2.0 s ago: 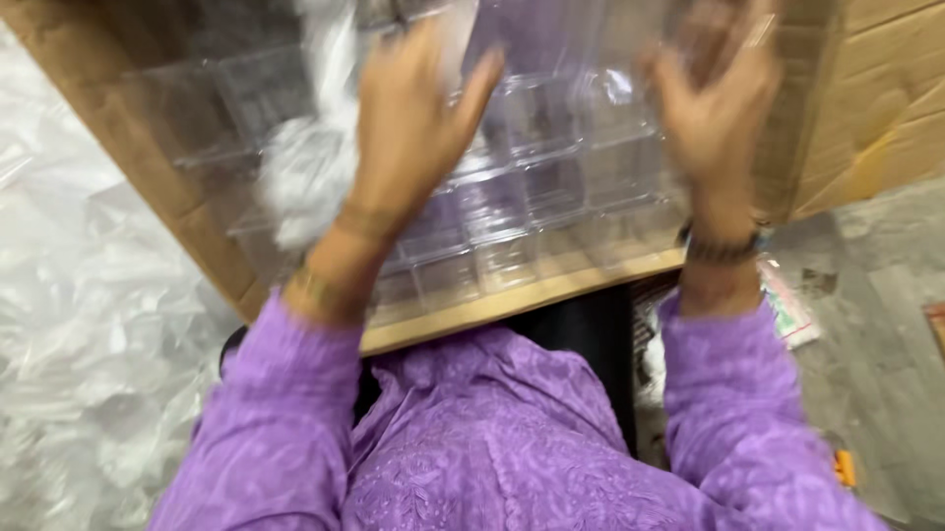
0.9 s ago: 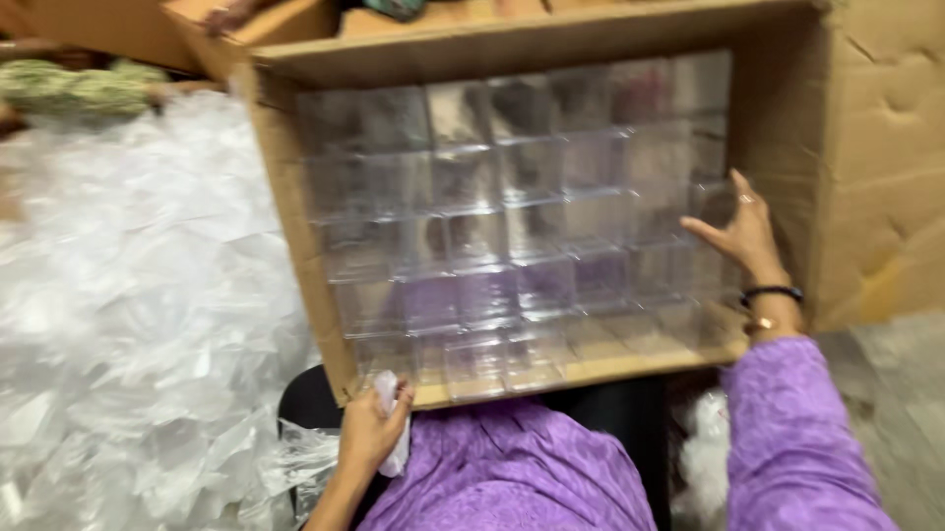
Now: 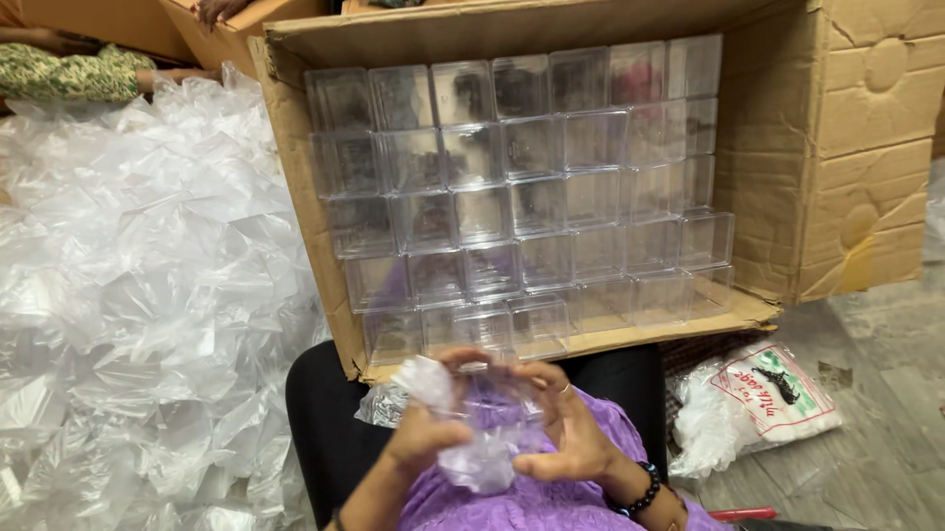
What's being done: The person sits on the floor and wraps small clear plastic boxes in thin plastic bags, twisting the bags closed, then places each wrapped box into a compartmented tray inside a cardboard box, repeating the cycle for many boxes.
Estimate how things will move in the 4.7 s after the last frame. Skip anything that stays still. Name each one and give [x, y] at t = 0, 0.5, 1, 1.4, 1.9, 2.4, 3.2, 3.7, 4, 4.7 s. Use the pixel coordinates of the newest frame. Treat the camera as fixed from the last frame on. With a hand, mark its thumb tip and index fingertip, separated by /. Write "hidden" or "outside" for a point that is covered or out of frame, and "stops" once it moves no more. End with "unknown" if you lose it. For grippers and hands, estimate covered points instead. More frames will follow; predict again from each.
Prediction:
bunch of thin clear plastic bags: [443, 420] [410, 418] [417, 414] [374, 402] [377, 405] [402, 393] [417, 402] [410, 410] [425, 404] [417, 410]
small clear plastic box: [495, 401] [507, 359] [489, 386] [468, 384] [466, 392] [489, 378] [493, 368] [482, 370] [493, 391] [627, 323]
left hand: [469, 431]/[472, 348] [435, 380]/[437, 341] [459, 395]/[460, 338] [487, 427]/[468, 341] [484, 438]/[466, 349] [506, 423]/[487, 337] [509, 388]/[491, 316] [508, 389]/[482, 322] [471, 404]/[490, 338] [450, 353]/[460, 348]
right hand: [521, 440]/[523, 370] [551, 359]/[553, 336] [486, 430]/[503, 371] [491, 437]/[507, 359] [492, 449]/[498, 370] [506, 428]/[515, 357] [509, 417]/[512, 347] [510, 402]/[511, 348] [530, 391]/[507, 356] [635, 334]/[662, 314]

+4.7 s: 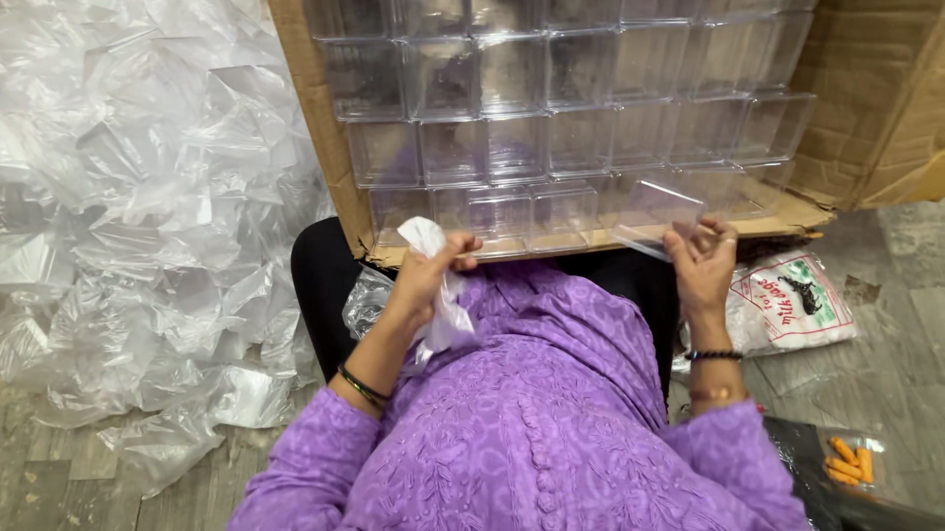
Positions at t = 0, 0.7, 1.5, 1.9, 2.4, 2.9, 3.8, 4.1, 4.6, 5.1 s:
bunch of thin clear plastic bags: [425, 292] [459, 259] [458, 279] [463, 288] [461, 302] [454, 302] [433, 282] [432, 304] [371, 388] [352, 407]
small clear plastic box: [657, 217] [630, 208] stops
small clear plastic box: [499, 221] [499, 221] [499, 221] [499, 221] [499, 221] [499, 221] [501, 224] [497, 230] [358, 313] [381, 329]
left hand: [461, 237]/[472, 233] [492, 202]/[508, 194] [497, 240]/[496, 235] [501, 245]/[500, 253] [486, 253]/[499, 265] [465, 260]/[479, 272] [472, 206]/[479, 203] [453, 229]/[485, 221] [309, 313]/[311, 295] [364, 349]/[388, 328]
right hand: [665, 229]/[698, 209] [522, 229]/[518, 212] [529, 244]/[522, 238] [521, 250]/[516, 258] [515, 254]/[510, 261] [515, 260]/[506, 269] [535, 217]/[541, 187] [530, 217]/[529, 215] [390, 280]/[391, 285] [326, 275]/[330, 272]

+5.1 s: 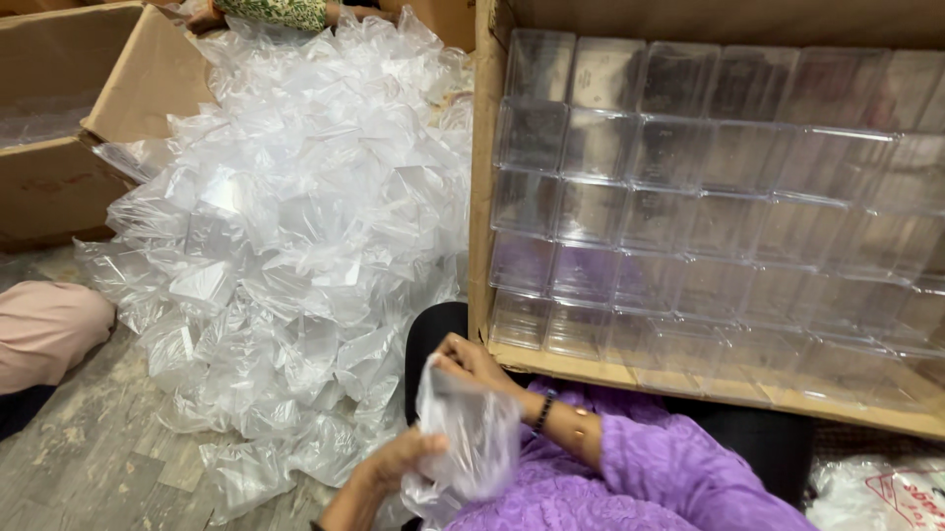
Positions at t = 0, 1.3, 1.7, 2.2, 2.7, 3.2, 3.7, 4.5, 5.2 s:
bunch of thin clear plastic bags: [421, 494] [500, 347] [533, 360] [550, 392] [565, 358] [543, 396] [507, 390] [309, 229] [498, 372]
small clear plastic box: [729, 366] [729, 366] [729, 366] [729, 366] [729, 366] [729, 366] [729, 366] [742, 365] [638, 348]
small clear plastic box: [657, 358] [657, 358] [657, 358] [657, 358] [664, 355] [631, 402] [570, 418] hidden hidden
left hand: [448, 436]/[469, 418] [549, 305]/[565, 301] [606, 351]/[589, 347] [585, 368]/[589, 376] [629, 321]/[629, 308] [603, 362]/[597, 372] [545, 389]/[568, 392] [336, 145]/[301, 154] [576, 337]/[580, 325]
right hand: [432, 354]/[435, 352] [576, 363]/[585, 329] [627, 353]/[620, 351] [630, 372]/[627, 390] [702, 348]/[708, 331] [666, 374]/[657, 383] [575, 347]/[571, 355] [708, 367]/[784, 331] [615, 360]/[656, 314]

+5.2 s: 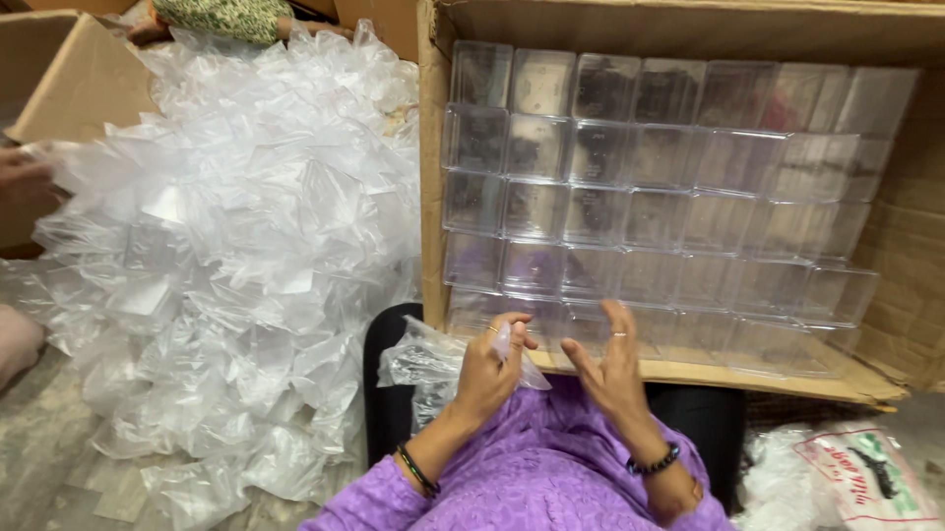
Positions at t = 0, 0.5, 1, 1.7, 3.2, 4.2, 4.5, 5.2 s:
bunch of thin clear plastic bags: [450, 366] [473, 381] [491, 399] [511, 371] [241, 244] [489, 361] [513, 362] [495, 377]
small clear plastic box: [583, 336] [590, 332] [590, 332] [588, 341] [188, 202] hidden hidden hidden
left hand: [522, 327]/[527, 317] [543, 356]/[536, 365] [551, 367]/[557, 381] [568, 314]/[576, 317] [273, 163]/[200, 170] [512, 315]/[523, 320] [547, 341]/[545, 335] [534, 351]/[536, 359]
right hand: [562, 348]/[598, 304] [571, 372]/[563, 361] [586, 358]/[579, 373] [627, 314]/[619, 335] [558, 342]/[560, 348] [542, 363]/[545, 339] [563, 350]/[556, 339] [558, 348]/[554, 347]

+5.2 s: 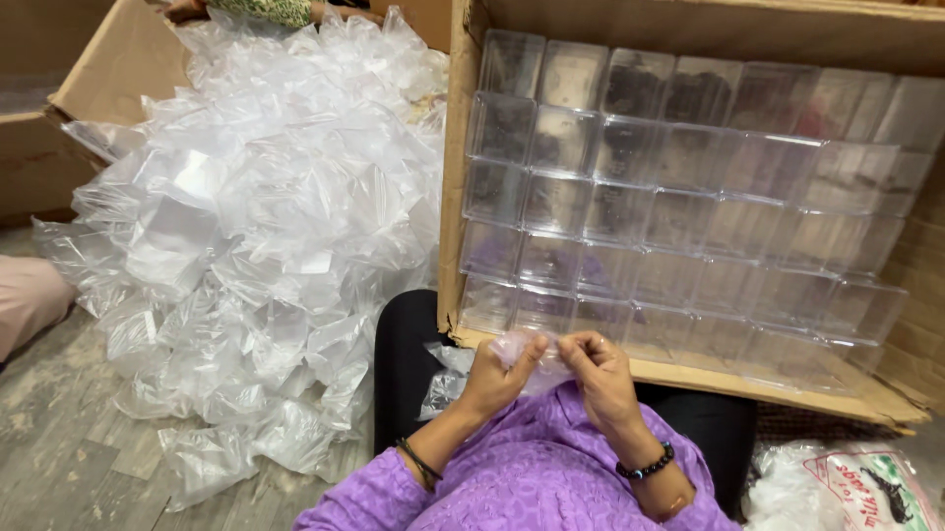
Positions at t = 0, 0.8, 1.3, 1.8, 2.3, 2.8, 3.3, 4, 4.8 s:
bunch of thin clear plastic bags: [502, 369] [500, 371] [502, 385] [537, 391] [734, 306] [741, 301] [775, 329] [604, 395] [537, 435]
small clear plastic box: [864, 311] [864, 311] [864, 311] [864, 311] [871, 332] [853, 321] [885, 326] [716, 446] [596, 402]
left hand: [543, 346]/[544, 354] [512, 340]/[521, 340] [517, 347]/[522, 370] [529, 335]/[554, 355] [836, 301]/[828, 293] [839, 295]/[831, 295] [877, 283]/[864, 263] [694, 416]/[704, 418] [558, 383]/[582, 407]
right hand: [567, 345]/[563, 344] [546, 345]/[544, 353] [542, 357]/[541, 364] [637, 370]/[642, 371] [908, 307]/[904, 305] [882, 302]/[856, 306] [940, 315]/[917, 309] [749, 447]/[731, 449] [637, 385]/[638, 382]

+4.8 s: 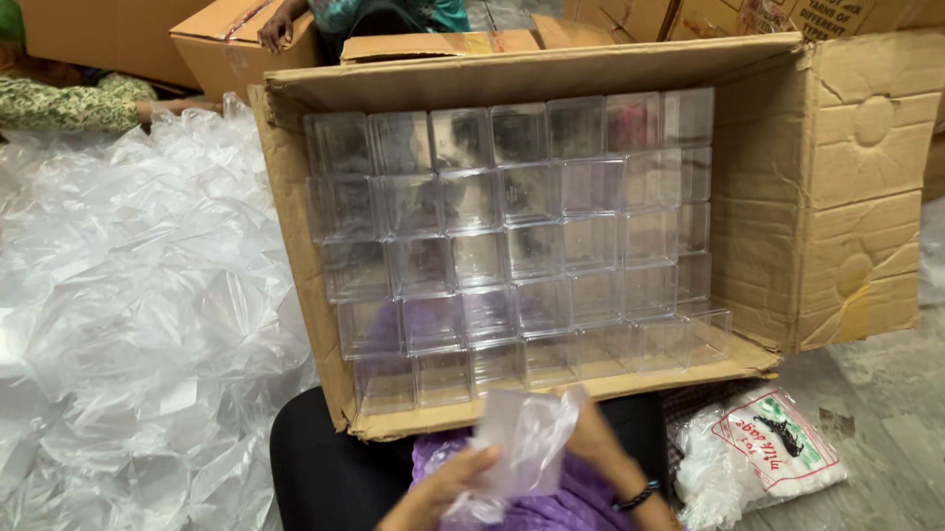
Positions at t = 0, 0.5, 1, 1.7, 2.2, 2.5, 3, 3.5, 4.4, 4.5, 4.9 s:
bunch of thin clear plastic bags: [480, 494] [136, 413] [116, 403] [292, 407] [425, 433] [433, 416] [432, 425] [432, 427] [441, 449] stops
small clear plastic box: [524, 440] [112, 298] hidden hidden hidden hidden hidden hidden hidden hidden hidden
small clear plastic box: [704, 336] [705, 331] [711, 331] [670, 346] [504, 382] [499, 392] stops
left hand: [485, 433]/[517, 446] [108, 289]/[130, 355] [113, 259]/[135, 296] [301, 362]/[335, 364] [463, 384]/[486, 380] [471, 382]/[477, 359] [483, 398]/[485, 393] [481, 401]/[483, 401] [486, 408]/[491, 412] stops
right hand: [560, 405]/[561, 402] [703, 321]/[721, 313] [687, 329]/[717, 311] [713, 339]/[712, 336] [526, 369]/[554, 336] [510, 392]/[506, 392] [518, 397]/[511, 390] [527, 402]/[521, 395] [526, 402]/[524, 402] [524, 401]/[522, 402] [518, 398]/[510, 394]

